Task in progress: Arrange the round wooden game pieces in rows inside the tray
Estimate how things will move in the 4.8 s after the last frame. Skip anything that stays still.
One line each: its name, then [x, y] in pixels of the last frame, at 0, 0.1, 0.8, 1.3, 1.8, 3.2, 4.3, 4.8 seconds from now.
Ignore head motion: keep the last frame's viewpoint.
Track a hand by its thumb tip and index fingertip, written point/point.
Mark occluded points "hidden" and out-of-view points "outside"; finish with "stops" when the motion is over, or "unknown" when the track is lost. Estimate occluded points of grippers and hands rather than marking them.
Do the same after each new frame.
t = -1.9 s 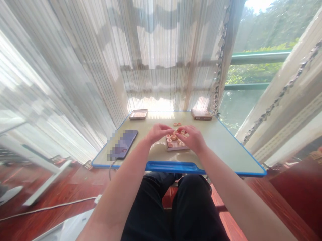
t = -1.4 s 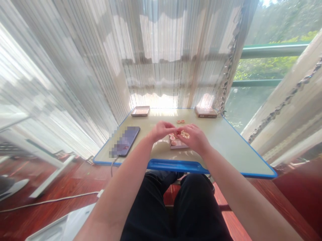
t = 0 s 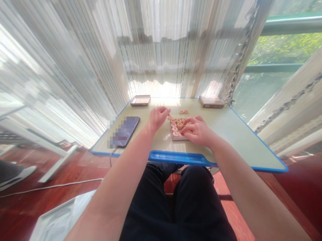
left hand: [169, 109]/[170, 114] [169, 109]/[170, 114] [165, 118]/[172, 117] [165, 119]/[171, 118] [168, 119]/[170, 119] [167, 121]/[175, 120] [163, 116]/[165, 117] [181, 119]/[179, 119]
right hand: [185, 132]/[181, 135] [185, 132]/[181, 135] [190, 127]/[182, 128] [187, 131]/[180, 135] [188, 128]/[181, 131] [188, 126]/[183, 126] [189, 125]/[185, 126] [181, 123]/[179, 120]

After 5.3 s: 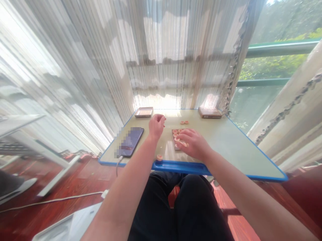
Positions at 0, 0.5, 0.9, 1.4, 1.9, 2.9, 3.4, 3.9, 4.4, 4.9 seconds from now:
round wooden game piece: [159, 157] [162, 156] [162, 157] [165, 153] [169, 148] [182, 141] [182, 141] [182, 141] hidden hidden
left hand: [164, 117]/[165, 118] [161, 121]/[162, 122] [162, 124]/[164, 124] [160, 125]/[161, 126] [161, 126]/[163, 126] [174, 128]/[175, 130] [175, 128]/[175, 130] [173, 127]/[174, 130] [174, 123]/[175, 127] [171, 123]/[172, 130]
right hand: [175, 144]/[174, 142] [165, 154]/[163, 156] [164, 157]/[163, 158] [167, 157]/[162, 157] [172, 149]/[167, 147] [182, 141]/[180, 145] [183, 136]/[184, 139] [184, 136]/[185, 141] [194, 123]/[190, 124] [194, 124]/[190, 123]

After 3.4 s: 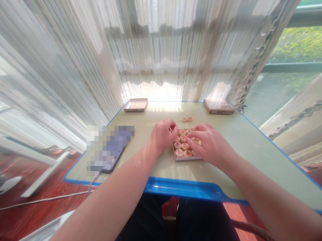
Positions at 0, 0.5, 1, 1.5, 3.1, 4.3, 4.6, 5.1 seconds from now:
round wooden game piece: [190, 119] [190, 119] [190, 119] [193, 121] [183, 139] [187, 142] [187, 143] hidden
left hand: [175, 127]/[175, 130] [173, 126]/[173, 130] [174, 121]/[175, 125] [171, 121]/[171, 129] unknown
right hand: [186, 139]/[187, 143] [188, 139]/[189, 145] [200, 120]/[195, 121] [200, 121]/[194, 119] [185, 145]/[180, 144] [187, 145]/[185, 144] [186, 144]/[185, 144] [188, 129]/[186, 126]

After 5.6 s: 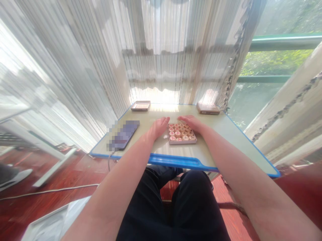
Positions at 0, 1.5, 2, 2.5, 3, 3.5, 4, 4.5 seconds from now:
left hand: [168, 117]/[168, 125] [170, 121]/[165, 112] [172, 123]/[164, 112] [169, 121]/[160, 113] [168, 122]/[166, 117] [171, 126]/[172, 128] [169, 127]/[169, 130] [169, 127]/[168, 130]

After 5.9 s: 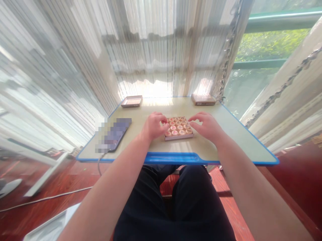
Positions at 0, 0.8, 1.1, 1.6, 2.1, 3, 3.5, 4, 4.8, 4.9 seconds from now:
left hand: [166, 124]/[167, 126] [165, 123]/[166, 125] [162, 123]/[165, 124] [169, 133]/[169, 133] [166, 132]/[169, 132] [168, 129]/[167, 129] [165, 125]/[165, 125] [166, 127]/[165, 127] [166, 124]/[165, 127] [165, 123]/[164, 126]
right hand: [191, 122]/[188, 122] [190, 130]/[189, 130] [191, 128]/[189, 129] [190, 129]/[188, 130] [190, 129]/[187, 130] [193, 128]/[188, 127] [191, 124]/[189, 124] stops

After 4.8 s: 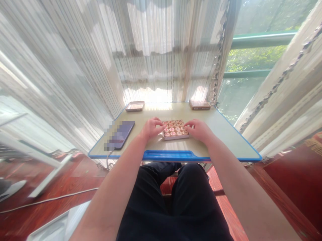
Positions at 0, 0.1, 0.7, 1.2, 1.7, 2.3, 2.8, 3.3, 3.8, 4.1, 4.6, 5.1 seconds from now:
left hand: [165, 126]/[164, 129] [164, 125]/[163, 128] [163, 125]/[165, 125] [163, 123]/[165, 123] [163, 122]/[165, 123] [157, 124]/[161, 122] [159, 125]/[162, 122] [168, 116]/[168, 115] [169, 116]/[171, 117] [168, 116]/[171, 117] [169, 118]/[171, 122] [167, 115]/[170, 117]
right hand: [186, 127]/[184, 127] [187, 127]/[185, 127] [190, 125]/[186, 126] [188, 125]/[185, 127] [188, 125]/[185, 127] [188, 125]/[185, 128] [188, 126]/[185, 129] [179, 117]/[176, 117] [177, 121]/[176, 123] [176, 122]/[176, 122] [176, 122]/[175, 122] [180, 118]/[178, 118]

